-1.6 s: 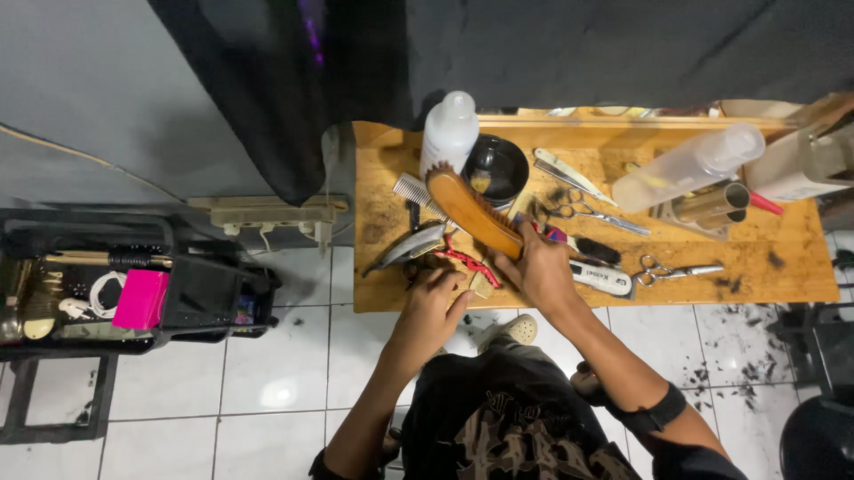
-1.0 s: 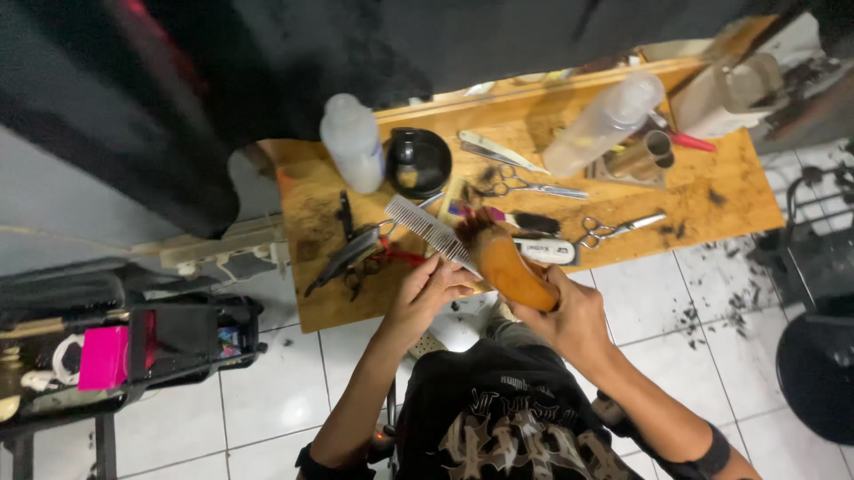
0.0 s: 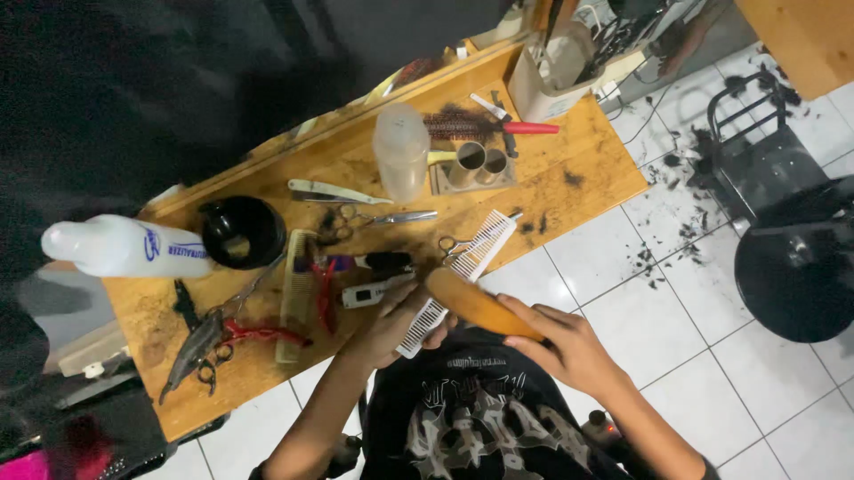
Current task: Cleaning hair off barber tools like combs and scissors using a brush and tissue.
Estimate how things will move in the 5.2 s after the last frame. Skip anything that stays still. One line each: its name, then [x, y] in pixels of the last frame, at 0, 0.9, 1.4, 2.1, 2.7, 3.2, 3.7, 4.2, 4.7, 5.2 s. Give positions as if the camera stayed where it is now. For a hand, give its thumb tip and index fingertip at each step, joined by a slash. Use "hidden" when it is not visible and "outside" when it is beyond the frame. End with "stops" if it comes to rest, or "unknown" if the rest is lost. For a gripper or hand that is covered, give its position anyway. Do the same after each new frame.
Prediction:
wooden bristle brush: [483, 307] [648, 170] [717, 140] [593, 197] [542, 224] [526, 222] [551, 214] [584, 179] [699, 127] [541, 212]
white comb: [460, 280] [537, 221] [594, 173] [540, 186] [521, 187] [521, 182] [509, 196] [507, 193] [543, 168] [545, 159]
left hand: [428, 284]/[451, 295] [505, 224]/[523, 231] [555, 178]/[575, 201] [512, 179]/[532, 184] [479, 188]/[504, 194] [474, 190]/[493, 204] [472, 188]/[493, 214] [475, 188]/[491, 231] [499, 210]/[504, 174] [509, 208]/[510, 154]
right hand: [509, 344]/[504, 294] [651, 225]/[680, 182] [711, 193]/[742, 152] [615, 244]/[636, 190] [581, 266]/[591, 213] [563, 270]/[570, 214] [577, 266]/[593, 213] [600, 239]/[626, 184] [672, 196]/[706, 153] [574, 262]/[582, 212]

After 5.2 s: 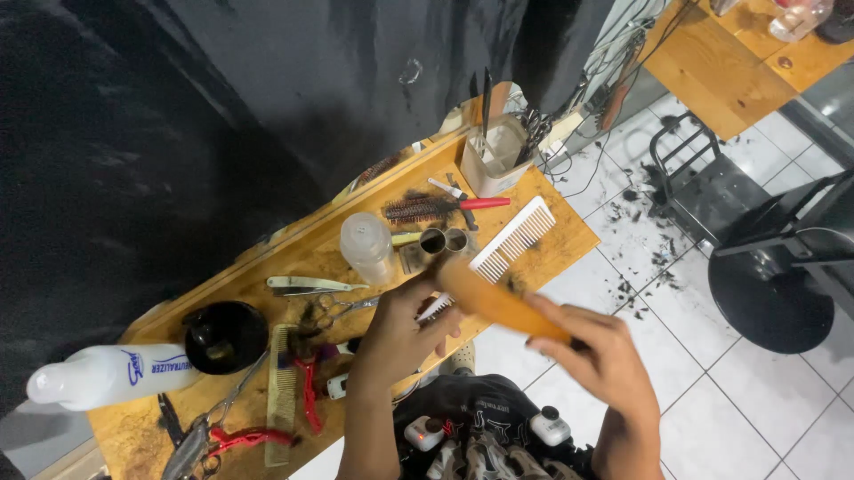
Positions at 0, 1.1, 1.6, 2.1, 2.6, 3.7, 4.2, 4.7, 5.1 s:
wooden bristle brush: [496, 301] [504, 289] [495, 305] [489, 311] [489, 309] [496, 329] [511, 307] [544, 267] [611, 215]
white comb: [488, 260] [490, 257] [497, 264] [488, 263] [495, 262] [496, 260] [488, 252] [467, 249] [492, 257]
left hand: [462, 310]/[458, 256] [464, 309]/[459, 286] [467, 313]/[464, 271] [460, 314]/[459, 283] [460, 319]/[458, 297] [458, 314]/[464, 306] [451, 310]/[459, 282] [421, 275]/[456, 273] [446, 300]/[459, 286]
right hand: [534, 348]/[534, 298] [537, 334]/[542, 284] [530, 345]/[530, 295] [533, 352]/[526, 298] [533, 350]/[528, 298] [532, 357]/[533, 306] [544, 343]/[549, 292] [571, 319]/[588, 275] [606, 279]/[635, 239]

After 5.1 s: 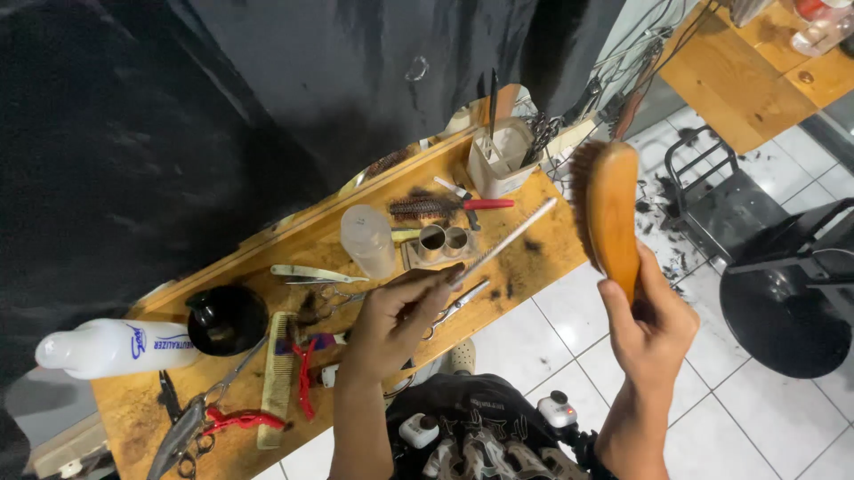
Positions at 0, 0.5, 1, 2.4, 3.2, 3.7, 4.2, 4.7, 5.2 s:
wooden bristle brush: [611, 217] [616, 216] [565, 227] [548, 259] [490, 296] [639, 196] [707, 219] [523, 269] [490, 291]
white comb: [491, 253] [486, 263] [473, 251] [467, 247] [492, 263] [503, 297] [507, 277] [428, 234] [485, 252]
left hand: [444, 293]/[457, 280] [461, 309]/[450, 261] [452, 296]/[439, 244] [444, 284]/[447, 249] [444, 298]/[462, 287] [455, 311]/[482, 286] [385, 270]/[409, 227] [454, 268]/[461, 242] [465, 311]/[471, 267]
right hand: [604, 281]/[635, 242] [611, 277]/[643, 241] [578, 285]/[606, 245] [566, 311]/[589, 269] [518, 334]/[526, 283] [612, 265]/[613, 250] [598, 261]/[611, 259] [498, 313]/[505, 301] [522, 337]/[508, 297]

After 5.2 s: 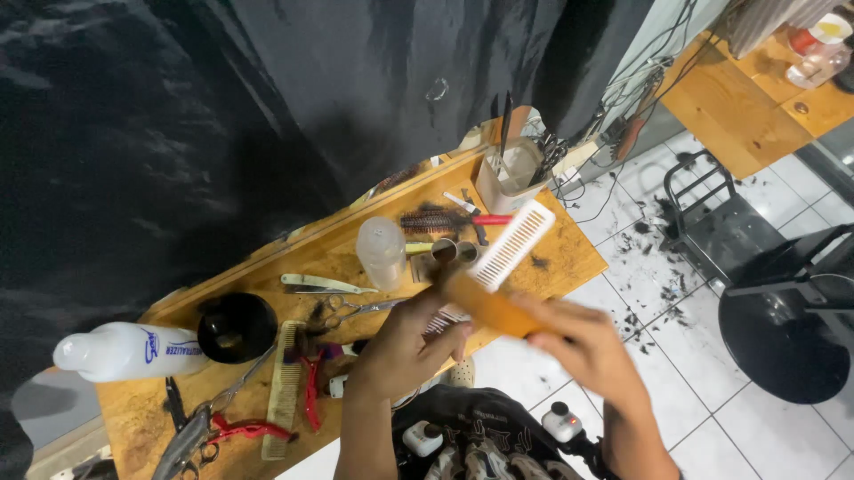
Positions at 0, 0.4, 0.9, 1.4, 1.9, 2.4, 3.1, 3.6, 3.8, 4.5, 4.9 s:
wooden bristle brush: [494, 307] [536, 298] [568, 269] [607, 231] [610, 234] [508, 311] [482, 362] [515, 304] [506, 302] [567, 251] [495, 326]
white comb: [491, 268] [487, 274] [478, 289] [486, 292] [474, 296] [475, 281] [484, 284] [472, 288] [470, 293] [477, 304] [501, 296]
left hand: [470, 326]/[476, 283] [464, 315]/[471, 273] [456, 337]/[468, 290] [451, 333]/[467, 295] [427, 316]/[452, 303] [431, 313]/[453, 290] [458, 324]/[463, 281] [449, 320]/[456, 282] [442, 324]/[456, 284] [447, 333]/[461, 293] [454, 339]/[465, 325]
right hand: [525, 353]/[512, 312] [567, 339]/[567, 288] [599, 310]/[621, 265] [611, 294]/[636, 251] [605, 301]/[630, 259] [540, 357]/[533, 311] [529, 391]/[514, 346] [565, 333]/[570, 292] [533, 354]/[531, 307] [569, 319]/[586, 274] [528, 372]/[525, 322]

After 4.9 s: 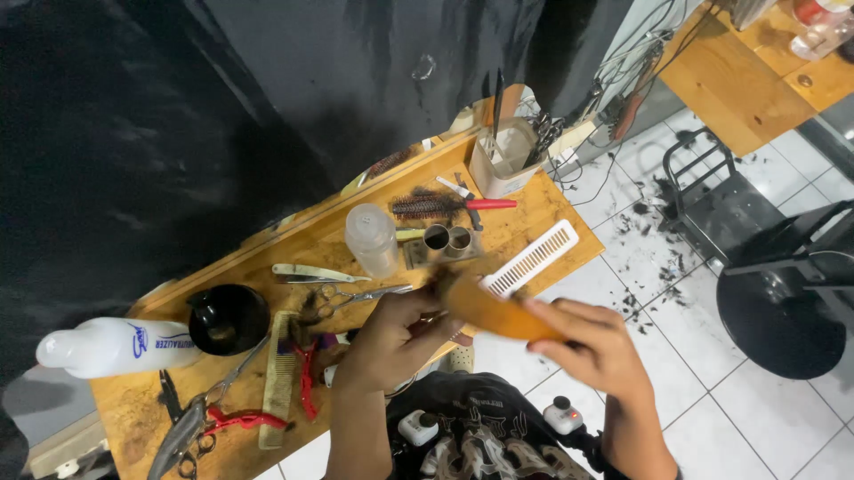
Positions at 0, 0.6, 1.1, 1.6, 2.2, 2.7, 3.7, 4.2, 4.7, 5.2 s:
wooden bristle brush: [498, 311] [588, 220] [539, 243] [500, 292] [491, 310] [466, 391] [519, 267] [489, 312] [529, 267] [588, 221]
white comb: [504, 280] [499, 341] [449, 258] [480, 266] [479, 274] [454, 259] [448, 260] [452, 261] [462, 275] [472, 283]
left hand: [456, 323]/[468, 310] [469, 349]/[484, 289] [457, 288]/[480, 254] [429, 285]/[468, 290] [390, 275]/[460, 300] [428, 262]/[458, 242] [412, 271]/[439, 251] [413, 271]/[445, 249] [449, 316]/[471, 264] [449, 322]/[472, 279]
right hand: [531, 356]/[528, 306] [576, 299]/[584, 256] [522, 314]/[534, 280] [523, 347]/[532, 328] [546, 333]/[550, 335] [520, 395]/[530, 364] [545, 316]/[570, 310] [523, 346]/[540, 324] [553, 311]/[575, 301] [592, 277]/[611, 279]

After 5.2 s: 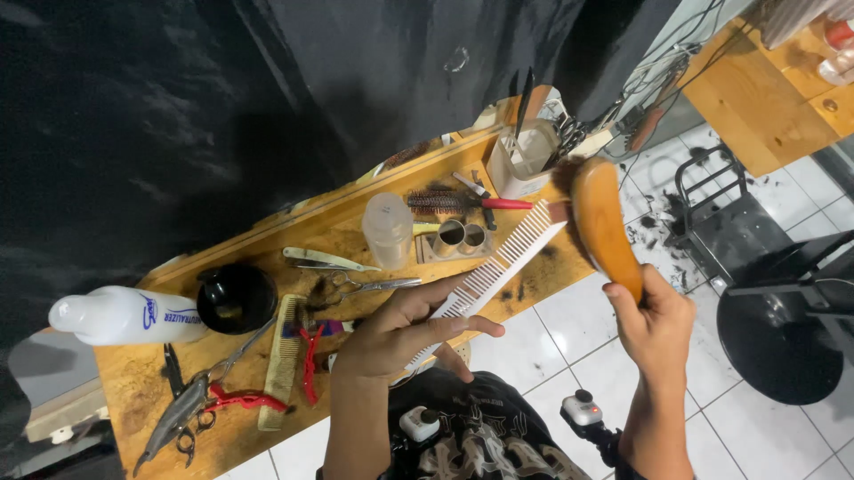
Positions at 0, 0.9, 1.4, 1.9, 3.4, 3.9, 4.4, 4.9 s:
wooden bristle brush: [603, 227] [497, 326] [547, 273] [609, 226] [555, 257] [489, 286] [560, 229] [625, 229]
white comb: [486, 281] [481, 273] [474, 280] [482, 281] [416, 257] [412, 239] [455, 255] [489, 294]
left hand: [461, 319]/[485, 278] [415, 281]/[462, 265] [457, 305]/[470, 258] [464, 309]/[474, 261] [414, 248]/[422, 226] [417, 249]/[417, 217] [452, 259]/[456, 239] [437, 285]/[449, 271]
right hand: [604, 283]/[622, 287] [535, 354]/[553, 335] [567, 317]/[589, 311] [608, 287]/[624, 294] [573, 323]/[560, 319] [533, 348]/[532, 302] [553, 311]/[556, 278] [575, 298]/[581, 283]

